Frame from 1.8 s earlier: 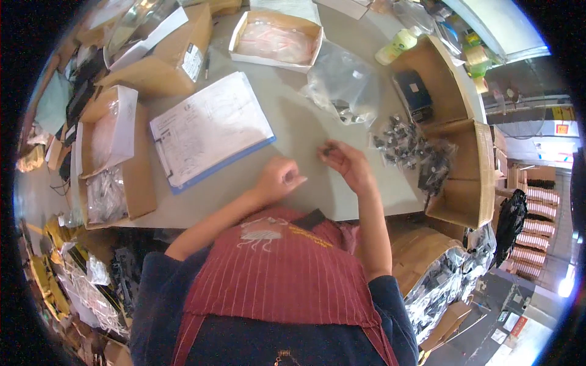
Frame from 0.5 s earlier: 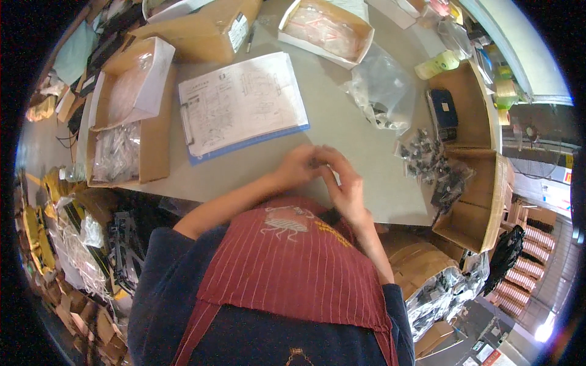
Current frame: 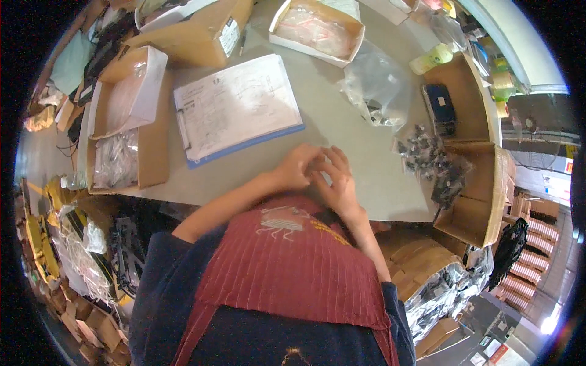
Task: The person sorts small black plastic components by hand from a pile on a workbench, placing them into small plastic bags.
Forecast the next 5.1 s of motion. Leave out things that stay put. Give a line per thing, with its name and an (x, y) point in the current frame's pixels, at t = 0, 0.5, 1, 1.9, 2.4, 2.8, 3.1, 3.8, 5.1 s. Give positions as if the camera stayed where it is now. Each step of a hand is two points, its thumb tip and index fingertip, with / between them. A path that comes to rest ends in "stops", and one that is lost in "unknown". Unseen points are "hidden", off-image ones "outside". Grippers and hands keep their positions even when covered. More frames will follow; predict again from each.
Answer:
large clear plastic bag of black components: (376, 85) (376, 85) (376, 85) (383, 79) (387, 83) (391, 81) (386, 82) (382, 85) (382, 85)
left hand: (317, 175)/(320, 161) (317, 160)/(316, 157) (316, 156)/(316, 152) (353, 65)/(352, 67) (363, 59)/(367, 62) (372, 56)/(375, 59) (364, 58)/(365, 64) (334, 48)/(321, 44) (307, 146)/(303, 143)
right hand: (318, 173)/(318, 166) (328, 166)/(332, 159) (331, 169)/(333, 167) (393, 116)/(391, 107) (341, 116)/(353, 100) (366, 121)/(381, 113) (350, 122)/(361, 108) (322, 153)/(325, 135) (317, 153)/(316, 151)

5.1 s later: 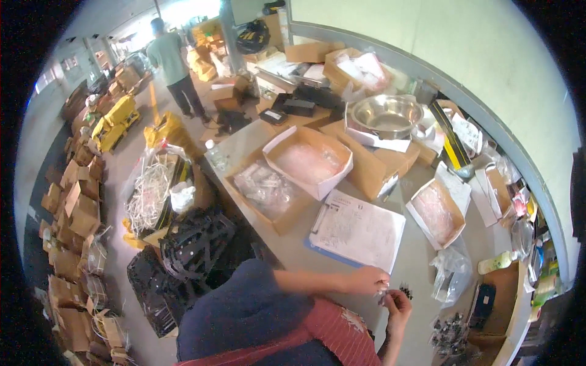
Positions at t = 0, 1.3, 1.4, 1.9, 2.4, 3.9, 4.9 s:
small clear zip bag: (384, 293) (380, 299) (381, 298) (380, 292) (379, 296) (385, 312) (382, 315)
left hand: (386, 290)/(383, 286) (382, 305)/(379, 294) (381, 304)/(379, 294) (375, 300)/(380, 290) (377, 302)/(377, 293) (383, 322)/(383, 312) (381, 326)/(377, 316)
right hand: (388, 298)/(388, 297) (387, 306)/(390, 295) (387, 306)/(389, 296) (380, 310)/(387, 295) (393, 305)/(398, 295) (390, 310)/(394, 301) (400, 318)/(403, 314)

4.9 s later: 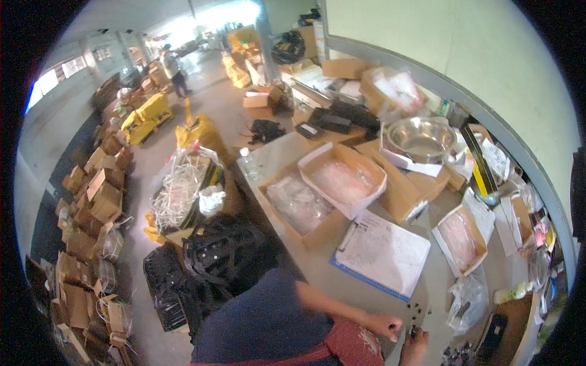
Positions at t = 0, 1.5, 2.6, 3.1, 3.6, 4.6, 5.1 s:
small clear zip bag: (396, 331) (387, 322) (387, 319) (391, 318) (395, 320) hidden hidden
left hand: (394, 342)/(391, 332) (387, 332)/(383, 324) (386, 330)/(392, 323) (387, 313)/(390, 310) (395, 315)/(398, 313) (477, 284)/(472, 262) (477, 274)/(468, 275)
right hand: (413, 335)/(416, 332) (395, 326)/(401, 316) (393, 329)/(394, 320) (398, 327)/(402, 323) (396, 328)/(400, 327) (474, 310)/(467, 318) (483, 301)/(464, 306)

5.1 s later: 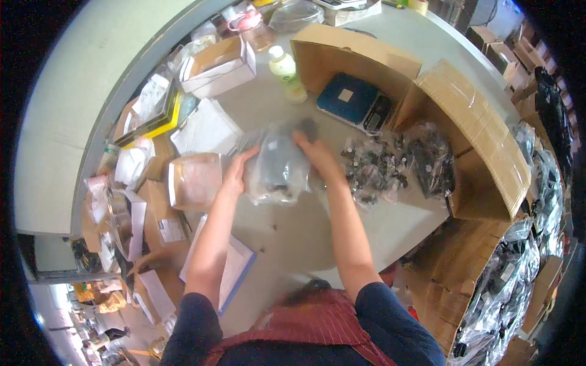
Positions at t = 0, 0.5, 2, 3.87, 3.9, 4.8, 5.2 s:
large clear plastic bag of black components: (277, 163) (266, 171) (264, 180) (263, 182) (262, 182) (267, 163) (265, 153)
left hand: (254, 146)/(262, 151) (245, 170)/(244, 161) (249, 199)/(248, 189) (250, 200)/(254, 202) (250, 200)/(254, 202) (261, 179)/(267, 177) (251, 169)/(257, 167)
right hand: (295, 135)/(303, 155) (288, 152)/(282, 160) (270, 163)/(278, 170) (295, 201)/(285, 175) (297, 200)/(286, 175) (293, 157)/(285, 145) (299, 160)/(297, 149)

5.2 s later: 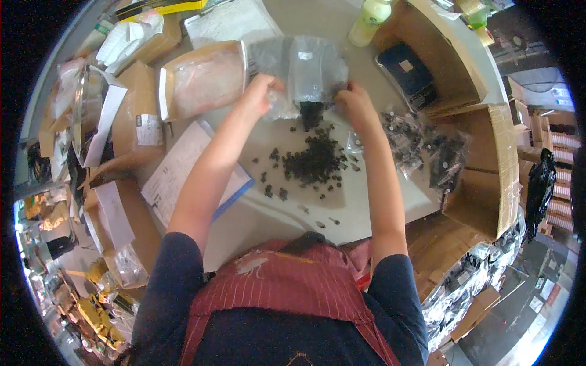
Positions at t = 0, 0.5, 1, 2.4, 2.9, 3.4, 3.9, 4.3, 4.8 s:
small clear zip bag: hidden hidden hidden hidden hidden (206, 102) (278, 198) (273, 203) (289, 215)
heap of filled small zip bags: (401, 142) (407, 143) (418, 133) (413, 141) stops
left hand: (275, 83)/(283, 84) (287, 104)/(290, 106) (259, 109)/(262, 102) (214, 87)/(209, 79) (203, 89)/(200, 80) (203, 94)/(221, 91) (272, 207)/(271, 197) (273, 215)/(268, 192) (284, 225)/(286, 217)
right hand: (337, 97)/(335, 85) (371, 147)/(366, 136) (396, 145)/(393, 126) (394, 170)/(400, 158) (324, 150)/(333, 133) (338, 158)/(350, 134) (283, 190)/(283, 186) (290, 212)/(287, 203) (293, 219)/(294, 202)

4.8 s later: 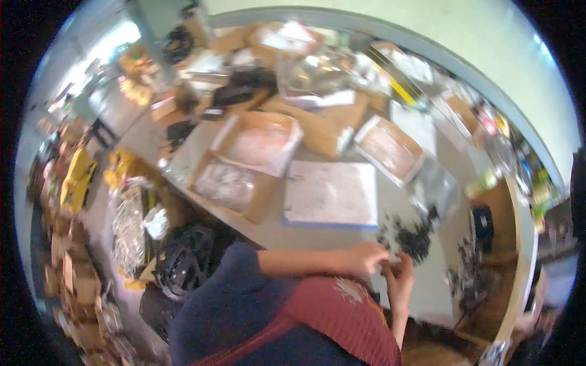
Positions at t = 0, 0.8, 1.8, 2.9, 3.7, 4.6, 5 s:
small clear zip bag: (385, 263) (390, 256) (391, 265) (374, 271) (378, 268) (371, 264) (364, 256)
left hand: (376, 267)/(382, 263) (392, 265)/(386, 254) (386, 273)/(385, 269) (377, 280)/(370, 272) (381, 275)/(375, 269) (373, 270)/(370, 263) (366, 264)/(360, 257)
right hand: (386, 267)/(395, 256) (399, 264)/(399, 250) (394, 281)/(389, 271) (394, 275)/(398, 266) (383, 268)/(387, 262) (385, 253)/(389, 247) (380, 257)/(383, 249)

